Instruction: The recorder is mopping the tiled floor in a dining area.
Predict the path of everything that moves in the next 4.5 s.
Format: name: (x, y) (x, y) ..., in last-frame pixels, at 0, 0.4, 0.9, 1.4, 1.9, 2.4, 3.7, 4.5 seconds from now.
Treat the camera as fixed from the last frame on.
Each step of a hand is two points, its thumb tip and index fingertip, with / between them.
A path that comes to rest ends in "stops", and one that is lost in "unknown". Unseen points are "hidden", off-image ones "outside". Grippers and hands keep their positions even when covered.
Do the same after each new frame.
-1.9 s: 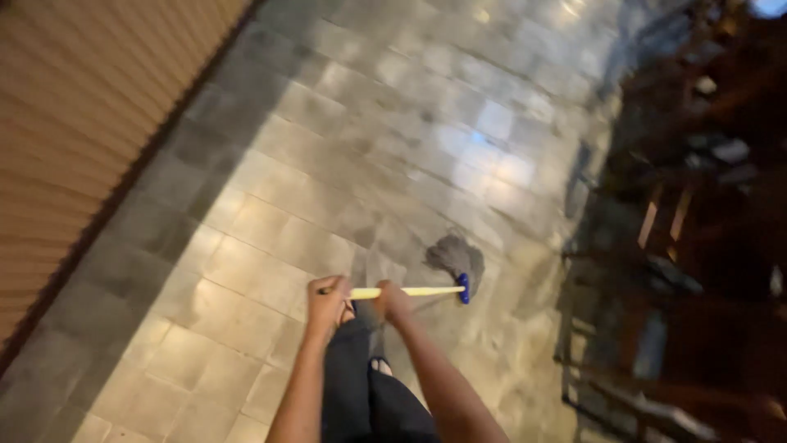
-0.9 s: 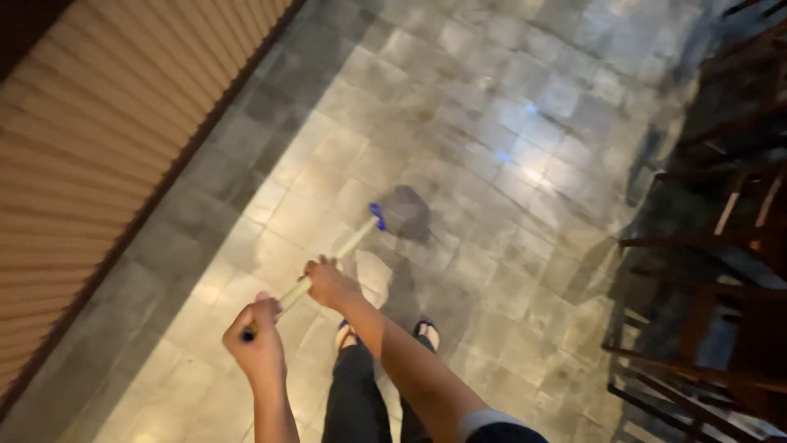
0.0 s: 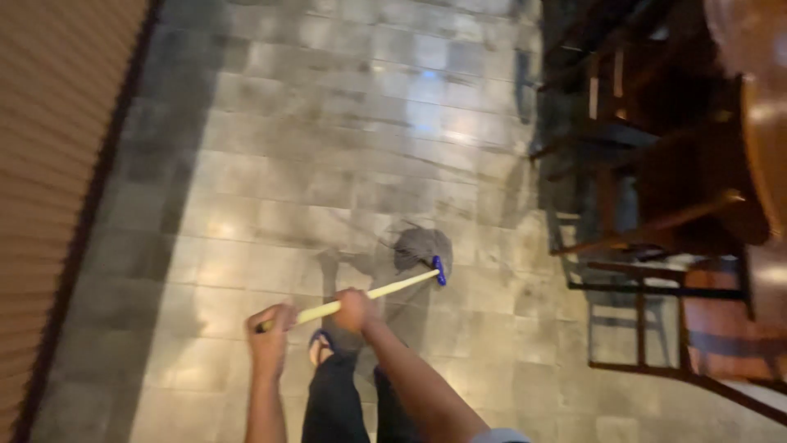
string mop with yellow handle: (401, 284) (534, 263) (439, 285) (238, 359) (352, 341) (551, 290) outside (570, 356)
left hand: (287, 306)/(294, 313) (492, 279)/(495, 280) (372, 338)/(377, 349) outside (211, 404)/(219, 418) (501, 304)/(496, 308) outside (536, 374)/(536, 379)
right hand: (335, 311)/(335, 305) (480, 278)/(486, 279) (394, 319)/(396, 316) (218, 414)/(221, 402) (281, 381)/(288, 372) (493, 305)/(501, 294) outside (508, 349)/(512, 350)

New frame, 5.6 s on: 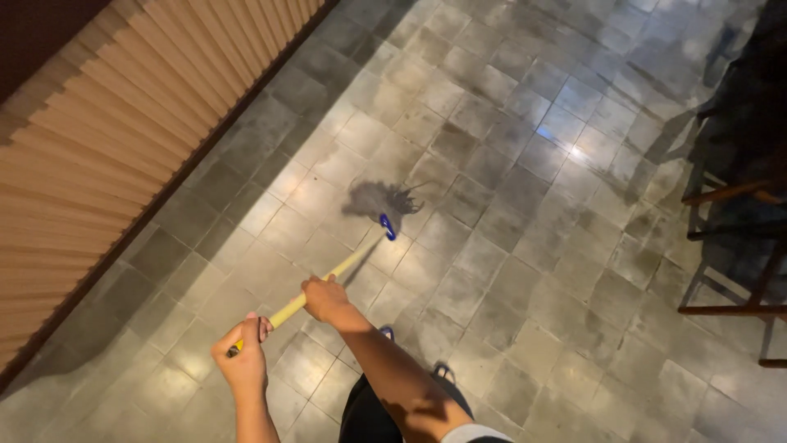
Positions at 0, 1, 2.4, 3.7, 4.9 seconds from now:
string mop with yellow handle: (349, 261) (567, 323) (385, 246) (358, 253) (451, 422)
left hand: (254, 313)/(266, 335) (533, 317)/(526, 328) (296, 223)/(295, 244) (269, 314)/(278, 327) (384, 424)/(379, 427)
right hand: (298, 299)/(309, 294) (516, 322)/(518, 326) (331, 254)/(336, 251) (305, 297)/(304, 292) (397, 405)/(404, 403)

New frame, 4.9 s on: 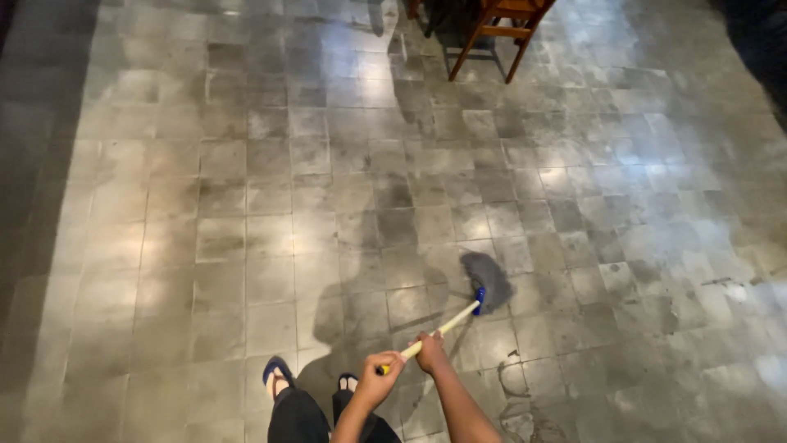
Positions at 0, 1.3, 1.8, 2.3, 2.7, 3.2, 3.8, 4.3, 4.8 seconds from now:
string mop with yellow handle: (454, 321) (270, 257) (305, 237) (331, 186) (337, 204) (331, 224) (362, 190) (351, 266) (372, 206)
left hand: (399, 355)/(396, 361) (251, 347)/(263, 337) (293, 295)/(289, 287) (281, 275)/(283, 267) (271, 267)/(273, 260) (272, 286)/(276, 279) (239, 319)/(244, 312) (262, 329)/(267, 322) (253, 347)/(258, 339)
right hand: (408, 344)/(412, 338) (272, 315)/(279, 300) (362, 287)/(361, 287) (363, 230)/(365, 234) (374, 258)/(376, 251) (356, 291)/(360, 283) (392, 236)/(397, 243) (398, 349)/(401, 330) (381, 267)/(384, 259)

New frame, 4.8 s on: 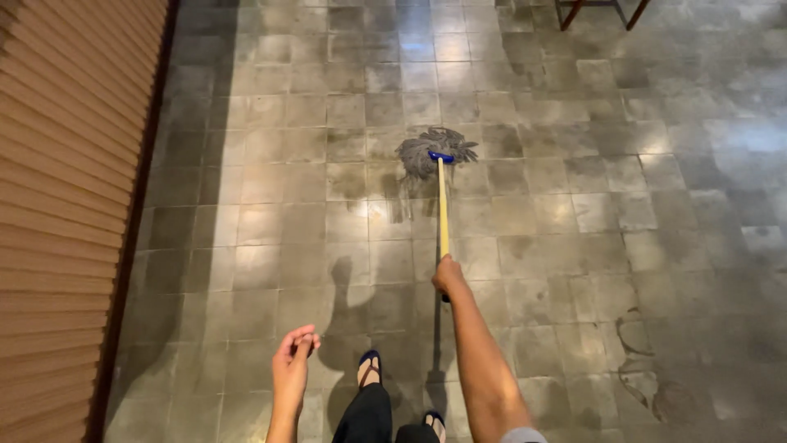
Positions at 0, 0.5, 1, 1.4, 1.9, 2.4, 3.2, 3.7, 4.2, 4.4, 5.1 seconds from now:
string mop with yellow handle: (443, 204) (365, 297) (350, 248) (374, 303) (397, 246) (363, 276) (315, 209) (295, 240) (252, 185) (242, 182) (219, 161)
left hand: (309, 334)/(314, 326) (322, 331)/(327, 323) (291, 373)/(296, 362) (306, 386)/(309, 374) (354, 433)/(354, 420) (325, 438)/(323, 424) (276, 394)/(274, 384) (126, 362)/(111, 360) (131, 339)/(64, 346) (133, 335)/(56, 348) (123, 331)/(45, 339)
right hand: (443, 271)/(447, 263) (415, 413)/(412, 379) (392, 331)/(389, 308) (427, 393)/(425, 366) (446, 306)/(445, 297) (431, 339)/(426, 322) (369, 242)/(370, 239) (375, 268)/(365, 258) (311, 206)/(309, 204) (301, 208)/(298, 206) (265, 191)/(265, 189)

